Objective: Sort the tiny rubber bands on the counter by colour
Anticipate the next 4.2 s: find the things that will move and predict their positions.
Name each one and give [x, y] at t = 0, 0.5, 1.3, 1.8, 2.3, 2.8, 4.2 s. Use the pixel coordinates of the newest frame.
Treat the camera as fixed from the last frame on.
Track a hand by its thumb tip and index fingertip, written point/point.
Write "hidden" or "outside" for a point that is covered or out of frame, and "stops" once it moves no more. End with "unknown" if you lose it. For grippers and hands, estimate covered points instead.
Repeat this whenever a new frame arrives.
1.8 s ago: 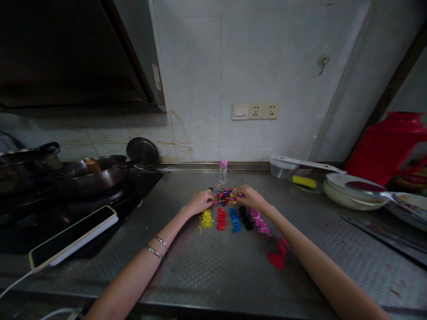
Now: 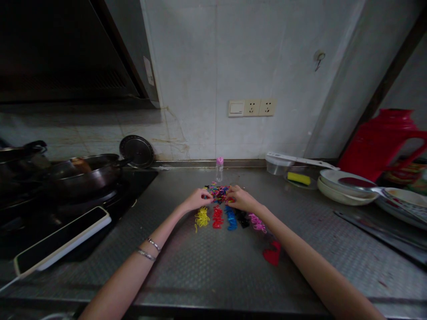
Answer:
tiny pink rubber band: hidden [227, 196] [246, 199] hidden hidden hidden hidden
left hand: [213, 200]/[214, 201] [209, 196]/[210, 198] [205, 198]/[209, 196] [212, 199]/[214, 198] [214, 198]/[215, 200] [230, 191]/[230, 193] [202, 183]/[202, 180]
right hand: [227, 204]/[226, 202] [226, 196]/[226, 198] [247, 199]/[247, 202] [249, 194]/[249, 196] [248, 195]/[248, 197] [249, 194]/[249, 197] [240, 196]/[234, 192]

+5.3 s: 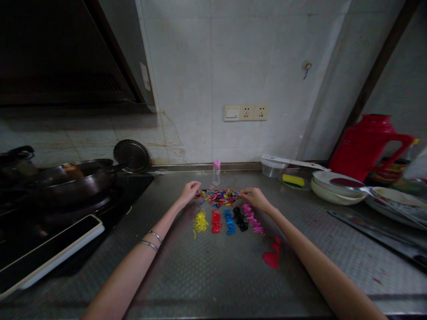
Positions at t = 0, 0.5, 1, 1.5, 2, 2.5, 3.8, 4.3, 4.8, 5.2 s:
tiny pink rubber band: [240, 194] [247, 202] hidden hidden hidden hidden hidden hidden hidden hidden
tiny red rubber band: hidden hidden hidden hidden hidden hidden hidden hidden [210, 199] [215, 210]
left hand: [201, 184]/[202, 185] [207, 197]/[208, 198] [216, 207]/[217, 205] [216, 203]/[217, 205] [215, 202]/[216, 204] [212, 213]/[215, 214] [202, 203]/[204, 204] [208, 204]/[210, 203] [209, 202]/[211, 202] [215, 211]/[217, 212]
right hand: [240, 195]/[239, 197] [247, 202]/[247, 206] [247, 197]/[246, 199] [247, 199]/[245, 201] [245, 199]/[242, 200] [234, 203]/[234, 203] [220, 211]/[219, 211] [231, 200]/[228, 199] [238, 198]/[236, 198] [239, 199]/[237, 200]

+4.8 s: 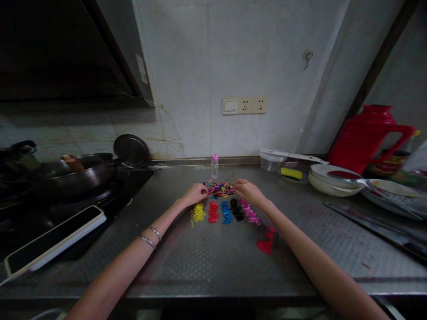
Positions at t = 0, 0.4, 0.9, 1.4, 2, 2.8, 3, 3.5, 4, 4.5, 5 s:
tiny red rubber band: [207, 191] [212, 202] hidden hidden hidden hidden hidden hidden hidden hidden hidden
left hand: [207, 194]/[209, 195] [212, 203]/[214, 204] [206, 197]/[210, 197] [200, 195]/[203, 194] [199, 191]/[200, 194] [199, 192]/[201, 194] [199, 194]/[200, 193] [199, 194]/[199, 196] [197, 188]/[199, 189] [220, 198]/[222, 200] [220, 197]/[222, 196]

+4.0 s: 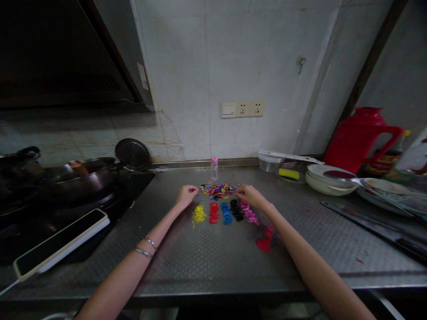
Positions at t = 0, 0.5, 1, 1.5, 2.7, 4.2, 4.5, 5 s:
tiny yellow rubber band: hidden hidden hidden hidden hidden [212, 189] [201, 202] [202, 198]
left hand: [197, 190]/[199, 191] [220, 200]/[221, 201] [220, 199]/[222, 198] [193, 183]/[195, 186] [193, 186]/[196, 188] [193, 186]/[195, 188] [193, 186]/[195, 188] [194, 190]/[195, 191]
right hand: [238, 193]/[238, 198] [239, 193]/[239, 196] [240, 194]/[239, 196] [241, 191]/[237, 190] [238, 191]/[236, 192] [215, 191]/[212, 191] [203, 201]/[200, 203] [206, 199]/[202, 201]

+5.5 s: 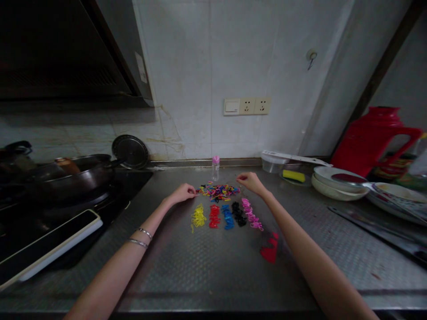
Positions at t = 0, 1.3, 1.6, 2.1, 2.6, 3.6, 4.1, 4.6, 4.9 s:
tiny pink rubber band: hidden hidden hidden [240, 189] [240, 189] [246, 197] hidden hidden hidden
left hand: [198, 196]/[197, 197] [243, 199]/[244, 197] [217, 188]/[218, 190] [203, 185]/[204, 188] [196, 181]/[197, 185] [196, 183]/[197, 185] [205, 181]/[206, 180] [210, 182]/[210, 182] [211, 181]/[210, 182]
right hand: [238, 180]/[236, 181] [241, 189]/[239, 189] [241, 188]/[239, 189] [242, 188]/[240, 189] [243, 186]/[241, 186] [249, 197]/[248, 198] [253, 193]/[249, 194] stops

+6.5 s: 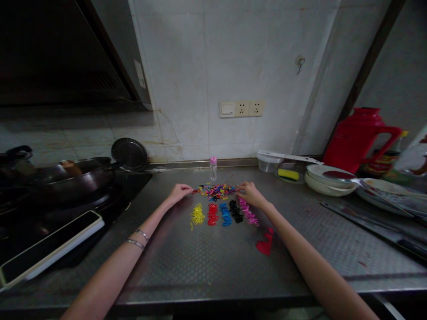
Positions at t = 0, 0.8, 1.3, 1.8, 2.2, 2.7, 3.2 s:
tiny blue rubber band: hidden [234, 193] [231, 192] [222, 200] hidden hidden hidden
left hand: [193, 190]/[193, 191] [188, 189]/[187, 190] [187, 189]/[187, 191] [187, 191]/[188, 192] [188, 192]/[190, 193] [207, 201]/[209, 201] [209, 198]/[209, 199]
right hand: [237, 194]/[236, 193] [235, 194]/[235, 192] [234, 191]/[233, 192] [222, 199]/[220, 201] [218, 203]/[214, 203] [229, 194]/[226, 194] [233, 193]/[231, 193]

